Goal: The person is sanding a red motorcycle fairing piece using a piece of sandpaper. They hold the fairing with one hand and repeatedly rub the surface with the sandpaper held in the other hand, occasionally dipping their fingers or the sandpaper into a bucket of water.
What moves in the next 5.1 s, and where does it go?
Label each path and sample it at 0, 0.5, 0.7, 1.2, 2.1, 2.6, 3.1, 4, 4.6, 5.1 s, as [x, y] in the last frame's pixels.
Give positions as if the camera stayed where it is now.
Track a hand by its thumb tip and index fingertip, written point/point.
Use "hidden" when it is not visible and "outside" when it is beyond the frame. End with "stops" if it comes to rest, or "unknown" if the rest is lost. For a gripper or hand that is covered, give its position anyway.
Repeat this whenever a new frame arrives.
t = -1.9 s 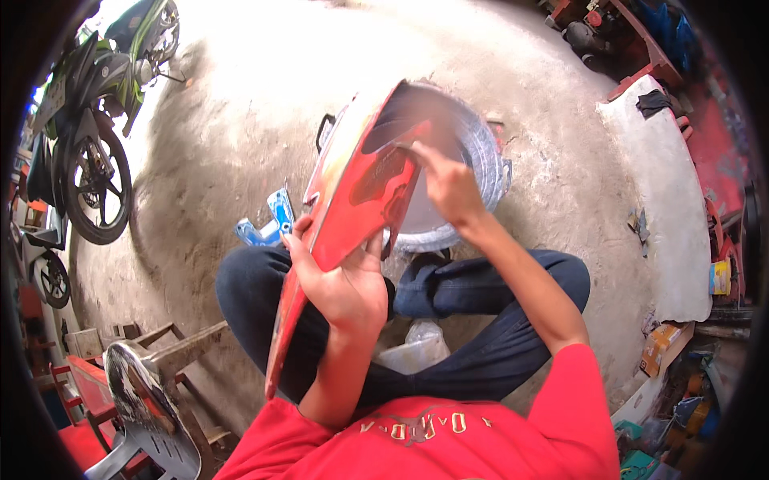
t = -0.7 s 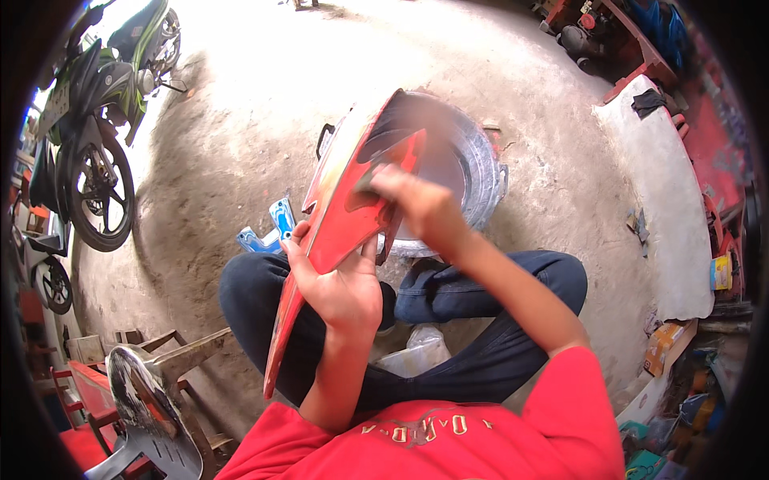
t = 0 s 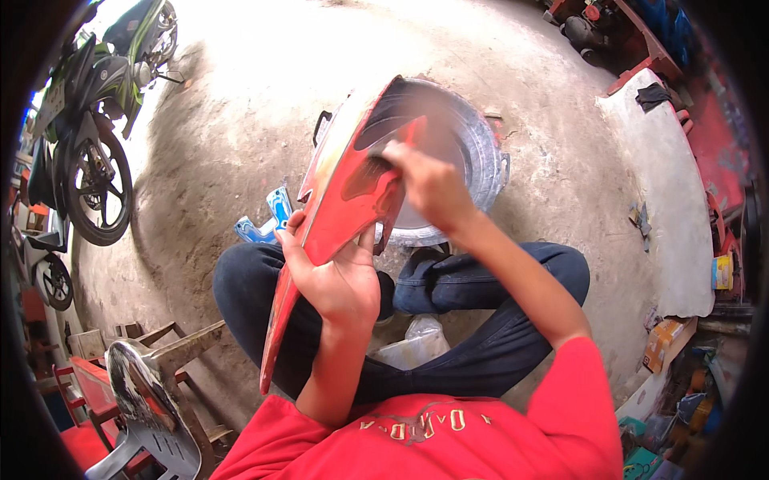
red motorcycle fairing: [336, 206] [337, 180] [335, 211] [334, 210] [323, 206] [336, 203] [317, 211] [336, 209] [335, 203] [318, 205]
gray sandpaper piece: [379, 161] [326, 212] [354, 167] [367, 182] [347, 196] [397, 137] [339, 193] [362, 166] [386, 139] [336, 202]
left hand: [276, 233]/[301, 210] [276, 233]/[300, 209] [280, 231]/[303, 208] [274, 233]/[298, 210] [280, 233]/[297, 211] [288, 229]/[301, 209] [287, 230]/[297, 209] [272, 234]/[311, 194] [298, 228]/[301, 198] [279, 234]/[292, 204]
right hand: [392, 185]/[374, 168] [355, 220]/[329, 203] [369, 194]/[348, 174] [396, 194]/[377, 174] [385, 204]/[364, 188] [402, 170]/[394, 151] [376, 206]/[355, 188] [378, 192]/[363, 173] [397, 170]/[382, 148] [372, 202]/[348, 187]

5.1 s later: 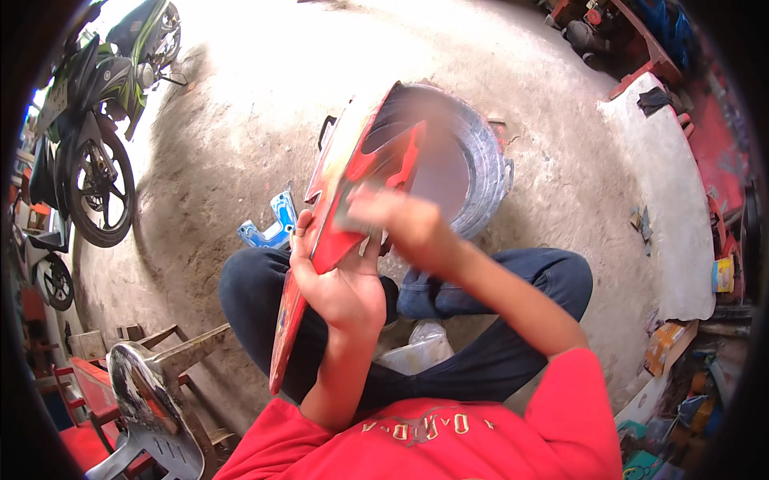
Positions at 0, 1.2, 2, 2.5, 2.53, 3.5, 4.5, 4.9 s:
red motorcycle fairing: [330, 209] [343, 209] [350, 210] [328, 187] [333, 197] [345, 212] stops
gray sandpaper piece: [348, 206] [448, 120] [401, 143] [344, 209] [352, 203] [363, 186] [389, 153] [376, 167]
left hand: [291, 238]/[304, 207] [288, 239]/[310, 211] [303, 237]/[316, 208] [305, 227]/[318, 198] [304, 225]/[319, 196] [300, 231]/[319, 202] [289, 232]/[315, 202] [288, 234]/[313, 204]
right hand: [384, 207]/[360, 192] [435, 131]/[438, 138] [406, 183]/[389, 160] [384, 215]/[359, 198] [382, 223]/[356, 207] [393, 202]/[369, 179] stops

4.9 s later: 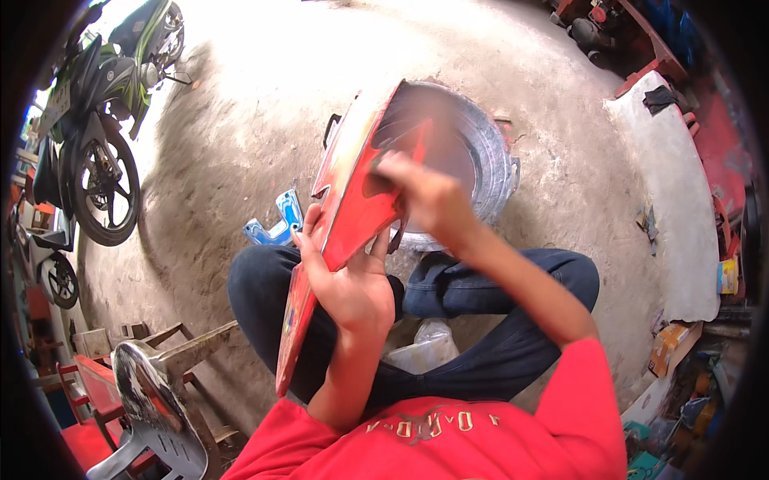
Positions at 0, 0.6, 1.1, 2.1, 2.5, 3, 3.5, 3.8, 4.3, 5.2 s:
red motorcycle fairing: [348, 210] [348, 209] [338, 209] [349, 207] [330, 207] [343, 208] [347, 205] [347, 205] [337, 207] [329, 205]
gray sandpaper piece: [379, 167] [403, 148] [369, 209] [404, 148] [352, 203] [401, 144] [407, 134] [390, 153] [360, 181] [340, 191]
left hand: [291, 236]/[315, 205] [287, 235]/[314, 205] [288, 236]/[314, 206] [289, 235]/[312, 206] [281, 237]/[308, 207] [282, 234]/[310, 206] [285, 233]/[313, 204] [285, 235]/[313, 206] [283, 235]/[308, 206] [307, 238]/[312, 208]
right hand: [397, 201]/[374, 181] [416, 185]/[394, 164] [402, 217]/[381, 194] [392, 219]/[397, 152] [376, 259]/[363, 189] [400, 208]/[403, 145] [414, 155]/[410, 136] [405, 179]/[391, 157] [388, 201]/[369, 180] [376, 217]/[341, 197]

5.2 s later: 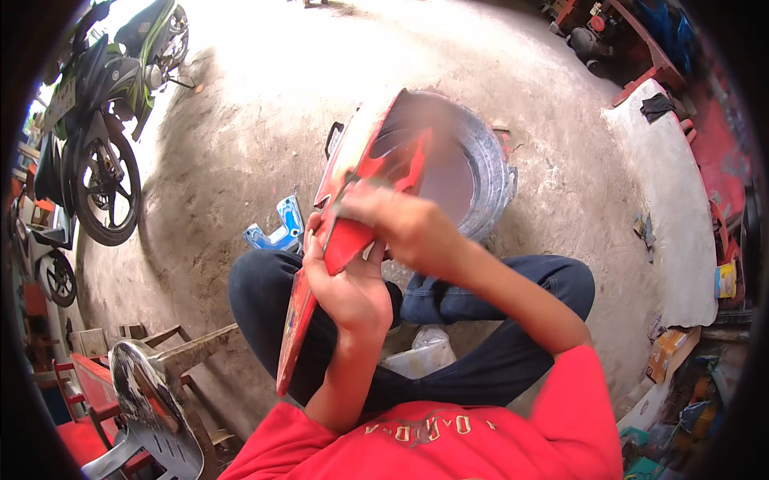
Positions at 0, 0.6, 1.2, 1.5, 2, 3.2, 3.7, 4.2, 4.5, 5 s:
red motorcycle fairing: [335, 209] [350, 217] [351, 214] [351, 215] [343, 214] [347, 197] [355, 210] [340, 207] [338, 209] [351, 213]
gray sandpaper piece: [346, 196] [376, 192] [388, 174] [381, 176] [363, 216] [337, 236] [407, 155] [349, 222] [350, 213] [383, 178]
left hand: [313, 240]/[319, 212] [303, 235]/[319, 207] [301, 235]/[319, 209] [302, 237]/[319, 210] [301, 241]/[316, 214] [303, 239]/[321, 212] [299, 236]/[323, 208] stops
right hand: [380, 222]/[347, 202] [401, 218]/[376, 196] [410, 196]/[388, 182] [410, 196]/[393, 178] [391, 237]/[366, 223] [375, 236]/[346, 224] [417, 193]/[400, 169] [389, 226]/[362, 207] [387, 227]/[356, 205] [408, 195]/[388, 173]

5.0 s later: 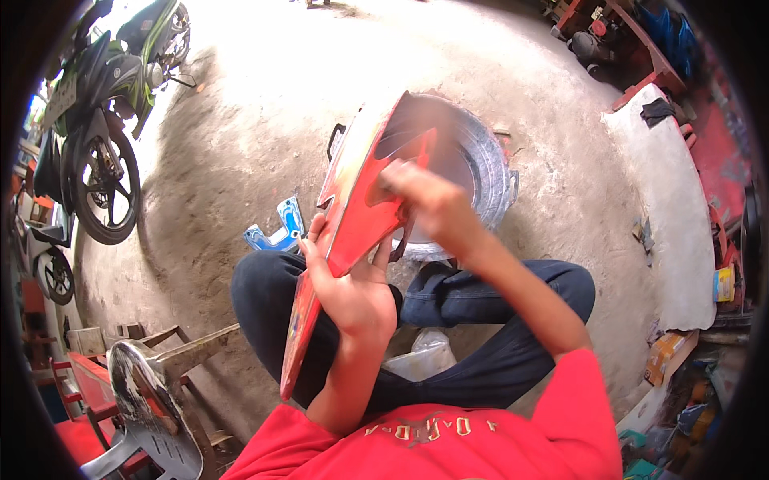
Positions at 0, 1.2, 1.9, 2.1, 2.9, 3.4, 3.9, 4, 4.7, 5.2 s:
red motorcycle fairing: [353, 216] [360, 215] [353, 217] [358, 217] [345, 200] [357, 216] [352, 194] [354, 220] [357, 216] [337, 216]
gray sandpaper piece: [384, 181] [401, 163] [373, 194] [395, 166] [350, 236] [402, 163] [349, 232] [377, 184] [405, 160] [358, 234]
left hand: [298, 240]/[321, 213] [324, 241]/[327, 213] [317, 242]/[323, 212] [320, 243]/[326, 212] [316, 245]/[321, 213] [309, 241]/[326, 211] [295, 247]/[318, 215] [299, 246]/[324, 216] [294, 245]/[324, 214] [287, 248]/[318, 215]
right hand: [410, 198]/[390, 176] [404, 199]/[386, 174] [403, 209]/[379, 187] [402, 205]/[385, 178] [387, 235]/[363, 214] [411, 199]/[387, 176] [383, 242]/[354, 222] [398, 214]/[375, 189] [407, 191]/[391, 167] [386, 247]/[362, 227]

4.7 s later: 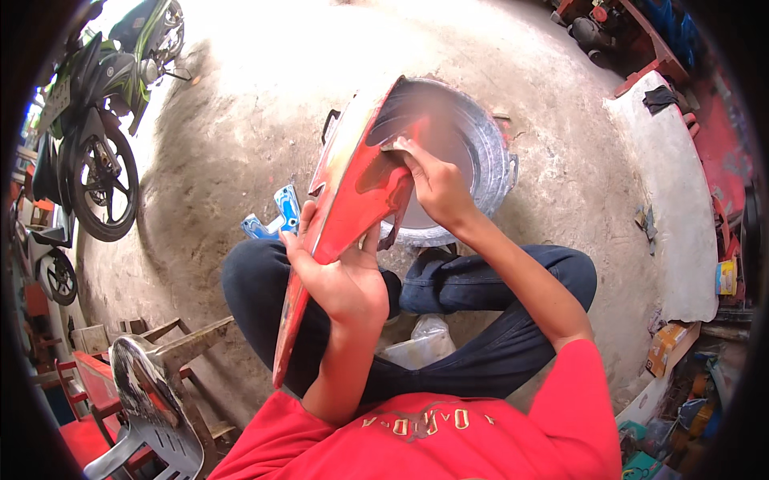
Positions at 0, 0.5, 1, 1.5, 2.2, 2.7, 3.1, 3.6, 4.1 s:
red motorcycle fairing: [344, 204] [323, 205] [337, 205] [338, 204] [344, 203] [328, 199] [329, 212] [331, 211] [343, 209]
gray sandpaper piece: [393, 145] [346, 223] [373, 170] [364, 188] [387, 162] [345, 229] [344, 194] [346, 189] [372, 164]
right hand: [396, 177]/[379, 153] [375, 234]/[349, 215] [401, 193]/[376, 170] [387, 212]/[360, 189] [400, 197]/[380, 172] [374, 232]/[350, 214] [378, 213]/[348, 192] [375, 207]/[355, 184] [382, 203]/[361, 183]

